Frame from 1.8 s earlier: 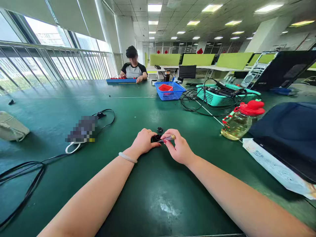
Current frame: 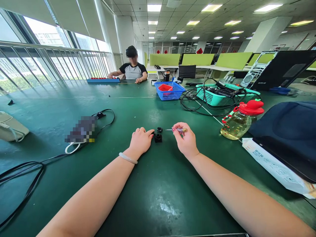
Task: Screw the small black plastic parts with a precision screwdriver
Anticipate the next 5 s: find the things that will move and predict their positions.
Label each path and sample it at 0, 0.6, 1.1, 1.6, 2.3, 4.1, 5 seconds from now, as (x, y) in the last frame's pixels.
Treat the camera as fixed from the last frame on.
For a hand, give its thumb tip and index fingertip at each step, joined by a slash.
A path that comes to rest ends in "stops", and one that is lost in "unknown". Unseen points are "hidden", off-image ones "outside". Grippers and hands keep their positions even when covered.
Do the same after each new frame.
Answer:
black plastic square housing: (158, 138) (158, 138) (156, 139) (157, 141) (159, 147) (79, 162) hidden
small round black part: (159, 130) (159, 130) (159, 130) (161, 138) hidden hidden hidden
left hand: (152, 134)/(153, 130) (154, 136)/(154, 134) (158, 140)/(160, 138) (162, 144)/(163, 136) (163, 149)/(163, 147) (68, 171)/(69, 163) (81, 160)/(84, 148)
right hand: (173, 128)/(173, 128) (171, 131)/(172, 126) (169, 133)/(169, 127) (180, 126)/(181, 124) (180, 127)/(181, 124) (178, 128)/(179, 123) (178, 128)/(179, 124)

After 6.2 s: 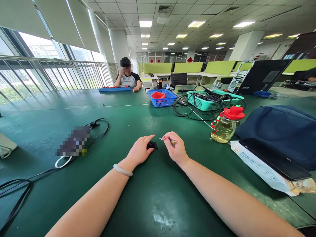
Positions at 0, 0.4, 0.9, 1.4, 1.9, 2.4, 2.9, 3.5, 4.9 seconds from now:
silver precision screwdriver: (169, 140) (169, 143) (164, 146) (164, 148) (157, 161) (160, 157) stops
left hand: (152, 148)/(154, 136) (152, 147)/(151, 142) stops
right hand: (165, 136)/(162, 141) (171, 137)/(165, 142) (163, 142)/(159, 146) (163, 144)/(160, 150) (152, 165)/(156, 164) (155, 156)/(158, 160) (153, 158)/(157, 162) (153, 157)/(157, 161) (150, 164)/(160, 163)

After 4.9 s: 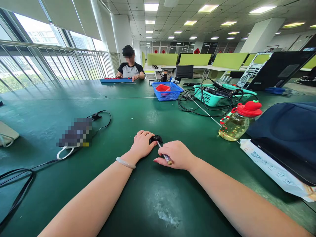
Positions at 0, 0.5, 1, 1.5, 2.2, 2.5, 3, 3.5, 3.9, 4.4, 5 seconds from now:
silver precision screwdriver: (164, 154) (167, 151) (169, 146) (176, 135) (175, 138) (173, 142) (171, 144) (172, 144) (173, 143) (173, 143) (177, 135)
right hand: (154, 159)/(164, 158) (158, 149)/(166, 156) (162, 144)/(168, 153) (175, 124)/(175, 135) (172, 130)/(171, 142) (167, 137)/(168, 148) (165, 141)/(167, 150) (166, 140)/(167, 149) (167, 139)/(167, 148) (167, 139)/(168, 148) (175, 125)/(173, 137)

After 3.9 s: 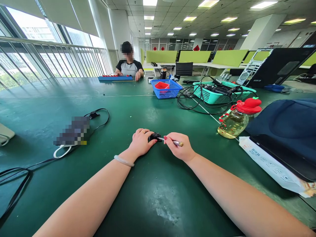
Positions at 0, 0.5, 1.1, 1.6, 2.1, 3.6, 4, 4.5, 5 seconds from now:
silver precision screwdriver: (171, 142) (172, 141) (176, 133) (175, 131) (174, 131) (172, 132) (171, 133) (177, 129) (172, 129)
black plastic square housing: (156, 138) (156, 137) (156, 137) (157, 139) (160, 143) (163, 148) (163, 148) (158, 140) (158, 140)
left hand: (155, 140)/(154, 134) (156, 140)/(154, 134) (156, 140)/(155, 135) (157, 142)/(157, 136) (159, 146)/(160, 139) (162, 151)/(164, 144) (162, 150)/(164, 143) (159, 144)/(159, 137) (158, 144)/(157, 137)
right hand: (165, 137)/(166, 146) (166, 137)/(167, 146) (174, 123)/(172, 135) (173, 123)/(174, 131) (171, 125)/(174, 128) (172, 129)/(178, 120) (170, 128)/(176, 120) (175, 126)/(182, 115) (167, 133)/(169, 123)

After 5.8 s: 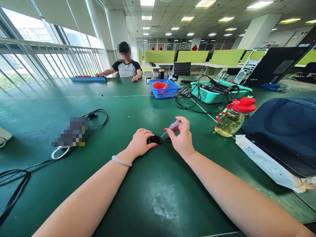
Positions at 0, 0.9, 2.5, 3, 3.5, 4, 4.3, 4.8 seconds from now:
silver precision screwdriver: (170, 129) (162, 139) (182, 124) (182, 127) (176, 131) (177, 133) stops
black plastic square housing: (157, 140) (153, 139) (154, 138) (154, 138) (158, 142) (161, 145) (160, 144) (126, 159)
thin black plastic bracket: (150, 140) (149, 140) (152, 128) (146, 135) hidden hidden hidden hidden
left hand: (156, 144)/(155, 136) (156, 145)/(155, 137) (150, 132)/(151, 125) (147, 134)/(146, 133) (162, 148)/(163, 139) (166, 149)/(168, 141) (163, 147)/(164, 145) (130, 160)/(131, 156)
right hand: (165, 129)/(173, 119) (161, 140)/(158, 135) (185, 120)/(194, 109) (183, 121)/(187, 112) (177, 124)/(179, 115) (177, 124)/(179, 116) stops

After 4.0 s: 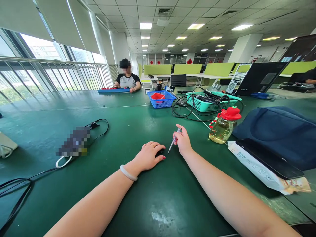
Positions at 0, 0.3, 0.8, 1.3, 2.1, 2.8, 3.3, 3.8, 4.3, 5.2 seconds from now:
black plastic square housing: (159, 153) (159, 152) (126, 167) (60, 168) (55, 176) hidden hidden hidden hidden hidden
left hand: (164, 157)/(166, 149) (161, 155)/(162, 152) (131, 168)/(132, 164) (63, 169)/(68, 163) (52, 169)/(55, 167) (60, 169)/(63, 168) (62, 171)/(62, 171) unknown

